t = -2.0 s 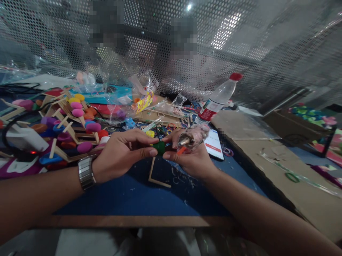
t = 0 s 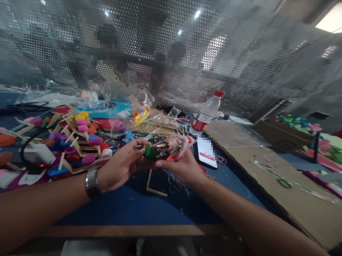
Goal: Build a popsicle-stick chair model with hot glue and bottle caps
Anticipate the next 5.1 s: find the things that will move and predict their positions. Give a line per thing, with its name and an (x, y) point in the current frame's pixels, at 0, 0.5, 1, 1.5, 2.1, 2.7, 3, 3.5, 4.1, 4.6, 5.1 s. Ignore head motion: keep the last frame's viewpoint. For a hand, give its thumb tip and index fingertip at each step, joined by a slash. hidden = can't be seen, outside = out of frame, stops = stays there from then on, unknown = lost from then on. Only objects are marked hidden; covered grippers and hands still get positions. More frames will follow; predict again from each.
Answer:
pink hot glue gun: (176, 144) (173, 148) (177, 145) (180, 144) (179, 148) (188, 136) (191, 134) (189, 132) (169, 139) (170, 136) (170, 141)
joined green bottle caps: (151, 153) (152, 157) (150, 156) (149, 153) (147, 151) (144, 148) (136, 140) hidden hidden hidden hidden
left hand: (150, 148)/(151, 144) (157, 157)/(154, 148) (154, 155)/(151, 145) (154, 153)/(149, 146) (152, 151)/(147, 144) (150, 151)/(144, 142) (141, 143)/(137, 134) (145, 154)/(148, 150) (135, 158)/(146, 154) (144, 161)/(149, 157) (147, 162)/(148, 162)
right hand: (153, 165)/(156, 148) (152, 168)/(153, 152) (156, 164)/(157, 149) (156, 159)/(159, 148) (154, 161)/(155, 150) (162, 147)/(168, 143) (164, 145)/(174, 143) (165, 139)/(173, 140) (153, 150)/(154, 154) (155, 146)/(156, 151) (157, 145)/(150, 153)

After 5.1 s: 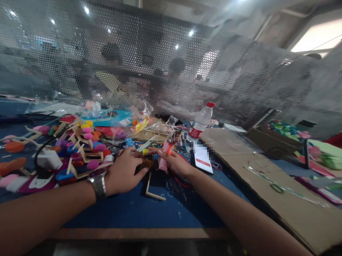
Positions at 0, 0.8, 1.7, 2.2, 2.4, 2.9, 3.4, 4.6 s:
pink hot glue gun: (168, 148) (168, 148) (176, 143) (172, 144) (171, 147) stops
yellow bottle cap: (146, 152) (145, 155) (150, 156) (149, 159) (149, 161) (147, 160) (147, 158) (146, 154)
yellow bottle cap: (148, 164) (150, 165) (163, 159) hidden hidden hidden hidden hidden
left hand: (147, 168)/(148, 168) (148, 169)/(151, 168) (151, 164)/(150, 154) (151, 164)/(148, 157) (149, 166)/(150, 153) (148, 166)/(151, 155) (147, 163)/(154, 150) (146, 159)/(146, 148)
right hand: (157, 151)/(150, 159) (154, 155)/(147, 155) (159, 150)/(160, 153) (157, 155)/(159, 153) (154, 161)/(157, 157) (161, 161)/(165, 160) (161, 157)/(166, 153) (162, 156)/(165, 153)

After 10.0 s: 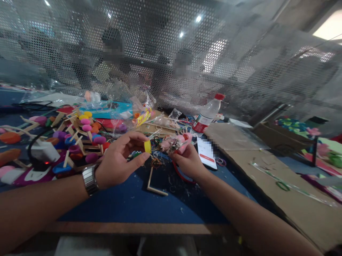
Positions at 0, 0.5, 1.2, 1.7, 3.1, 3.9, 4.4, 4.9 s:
left hand: (148, 154)/(148, 141) (148, 154)/(148, 141) (148, 153)/(147, 140) (147, 152)/(148, 141) (147, 150)/(146, 140) (146, 149)/(146, 139) stops

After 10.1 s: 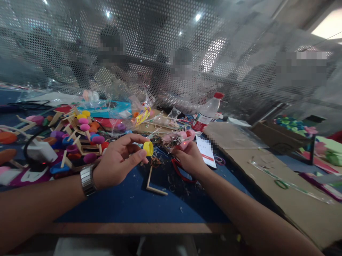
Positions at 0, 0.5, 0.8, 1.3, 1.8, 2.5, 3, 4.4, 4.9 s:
pink hot glue gun: (178, 139) (178, 139) (178, 139) (178, 139) (179, 139) (179, 139) (179, 140) (196, 145) (194, 161)
yellow bottle cap: (148, 149) (148, 149) (149, 150) (149, 150) (149, 150) (149, 151) (150, 151) (152, 151) (155, 157)
yellow bottle cap: hidden hidden hidden hidden hidden hidden hidden (166, 149) (164, 157)
left hand: (147, 151)/(148, 142) (148, 151)/(150, 143) (147, 151)/(148, 142) (147, 152)/(147, 142) (148, 152)/(148, 144) (149, 152)/(148, 145) (149, 152)/(149, 145) (153, 159)/(151, 144) (154, 163)/(156, 151)
right hand: (171, 149)/(176, 152) (171, 150)/(176, 153) (171, 150)/(176, 153) (172, 150)/(175, 153) (172, 151)/(177, 154) (171, 151)/(177, 155) (169, 152)/(176, 154) (166, 157)/(168, 144) (159, 170)/(167, 152)

